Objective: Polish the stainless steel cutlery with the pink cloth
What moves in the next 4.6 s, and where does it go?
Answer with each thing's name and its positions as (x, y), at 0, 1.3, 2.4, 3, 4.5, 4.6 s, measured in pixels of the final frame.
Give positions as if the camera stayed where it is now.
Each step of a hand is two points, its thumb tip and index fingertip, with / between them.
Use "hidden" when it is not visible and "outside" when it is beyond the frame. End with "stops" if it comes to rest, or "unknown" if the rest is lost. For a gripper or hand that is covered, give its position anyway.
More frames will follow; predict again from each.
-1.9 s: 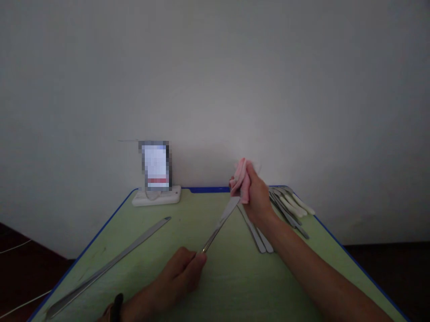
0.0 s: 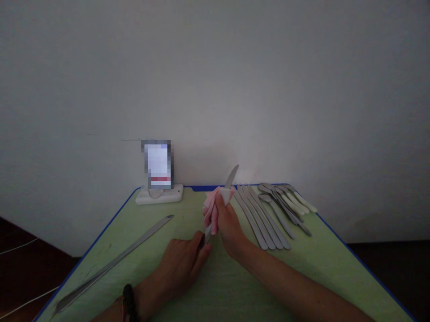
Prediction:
pink cloth: (214, 206) (212, 215) (236, 189) (240, 183) (206, 214) (205, 230)
steel table knife: (217, 210) (216, 215) (225, 222) (226, 222) (216, 217) (210, 227)
left hand: (206, 242)/(203, 248) (208, 244)/(206, 246) (207, 257)/(204, 260) (206, 257)/(204, 263) (191, 219)/(188, 238) (186, 215)/(183, 236)
right hand: (218, 190)/(208, 205) (215, 199)/(204, 209) (241, 175)/(235, 183) (247, 171)/(231, 177) (204, 218)/(207, 223) (203, 232)/(208, 232)

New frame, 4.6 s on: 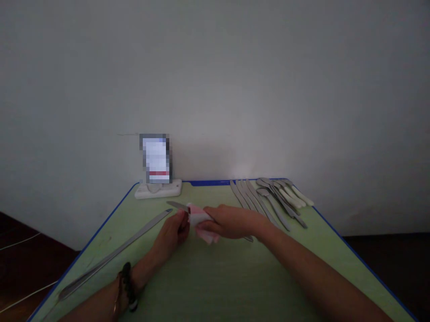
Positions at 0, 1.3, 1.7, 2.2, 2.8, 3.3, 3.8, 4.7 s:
pink cloth: (203, 223) (231, 221) (233, 214) (215, 224) (251, 212) (216, 235) (232, 215) (244, 210)
steel table knife: (207, 220) (209, 215) (212, 212) (211, 219) (225, 208) (225, 225) (220, 210) (220, 206)
left hand: (184, 209)/(181, 229) (184, 210)/(177, 226) (182, 209)/(175, 226) (183, 208)/(178, 225) (189, 210)/(187, 213) (196, 222)/(194, 225) (189, 208)/(187, 215) (183, 204)/(181, 209)
right hand: (200, 225)/(205, 225) (226, 229)/(235, 226) (227, 219)/(237, 222) (208, 230)/(220, 230) (242, 213)/(256, 219) (206, 229)/(225, 238) (229, 217)/(235, 221) (236, 212)/(246, 216)

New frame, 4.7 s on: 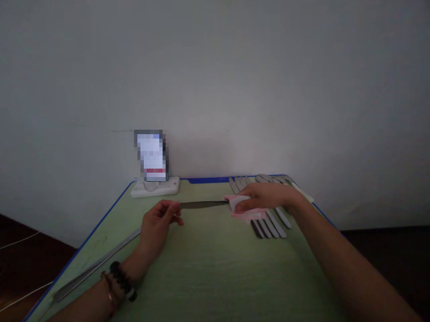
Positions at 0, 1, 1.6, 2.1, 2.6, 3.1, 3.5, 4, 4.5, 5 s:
pink cloth: (243, 207) (227, 222) (207, 226) (202, 221) (203, 218) (198, 224) (207, 237) (198, 233) (184, 212) (195, 214)
steel table knife: (219, 204) (192, 206) (197, 206) (201, 208) (202, 207) (188, 204) (187, 207) (172, 200) (173, 205) (177, 209)
left hand: (180, 202)/(178, 207) (179, 200)/(185, 203) (148, 176)/(155, 177) (138, 138)/(134, 140) (142, 150)/(134, 151) (164, 169)/(169, 175) (164, 173)/(168, 177) (133, 156)/(141, 163) (144, 180)/(137, 192) (124, 172)/(109, 189)
right hand: (235, 210)/(245, 214) (219, 221)/(230, 226) (199, 218)/(206, 229) (197, 207)/(201, 224) (197, 205)/(201, 221) (192, 213)/(198, 229) (204, 217)/(208, 243) (191, 222)/(196, 242) (178, 217)/(188, 215) (192, 224)/(202, 218)

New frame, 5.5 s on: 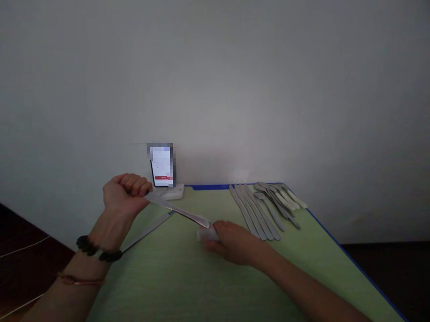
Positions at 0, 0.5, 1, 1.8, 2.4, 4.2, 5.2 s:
pink cloth: (208, 235) (220, 225) (209, 241) (199, 243) (199, 243) (213, 236) (217, 184)
steel table knife: (176, 209) (208, 192) (241, 218) (238, 215) (240, 209) (230, 213) (230, 213)
steel table knife: (134, 243) (134, 243) (134, 243) (134, 243) (134, 243) hidden (176, 198)
row of steel table knives: (254, 212) (254, 212) (254, 212) (252, 205) (251, 202) (232, 210) (232, 210)
left hand: (132, 175)/(119, 186) (178, 166)/(185, 173) (217, 229)/(213, 237) (236, 212)/(231, 198) (239, 208)/(241, 199) unknown
right hand: (211, 241)/(215, 231) (235, 214)/(228, 217) (246, 224)/(241, 212) (252, 224)/(246, 212) (250, 226)/(248, 210) (207, 222)/(207, 212) (218, 179)/(217, 176)

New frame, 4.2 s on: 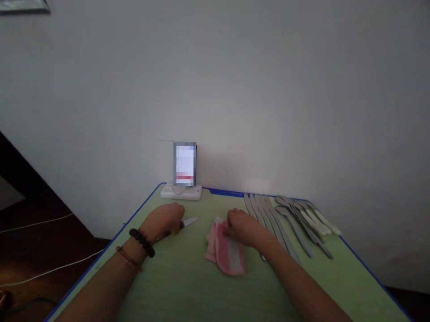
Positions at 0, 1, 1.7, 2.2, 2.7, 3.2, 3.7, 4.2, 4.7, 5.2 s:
pink cloth: (226, 246) (238, 191) (228, 187) (270, 170) (241, 188) (257, 182) (236, 191) (282, 178) (252, 185) (256, 184)
steel table knife: hidden (211, 207) (214, 227) (244, 194) (236, 185) (247, 199) (237, 191) (256, 200) (241, 199) (247, 200)
right hand: (227, 231)/(226, 220) (247, 188)/(243, 184) (239, 180)/(229, 191) (271, 166)/(267, 170) (253, 173)/(245, 179) (270, 169)/(258, 177) (248, 180)/(238, 198) (297, 165)/(287, 183) (274, 172)/(261, 190) (273, 173)/(260, 187)

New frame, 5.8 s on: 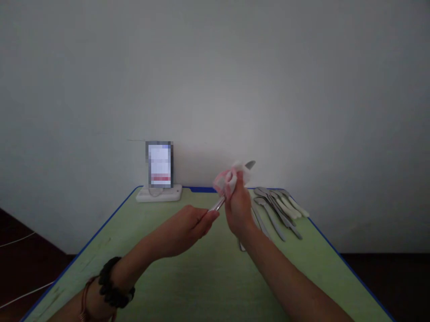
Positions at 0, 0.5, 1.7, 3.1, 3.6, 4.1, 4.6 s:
pink cloth: hidden hidden (228, 181) (224, 183) (220, 184) (222, 183) (252, 169)
steel table knife: (226, 195) (235, 192) (238, 179) (245, 176) (242, 180) (239, 178) (235, 190)
left hand: (218, 213)/(201, 234) (212, 222)/(210, 236) (213, 207)/(210, 222) (213, 204)/(209, 218) (203, 204)/(203, 220) (213, 202)/(206, 220) (216, 211)/(199, 230)

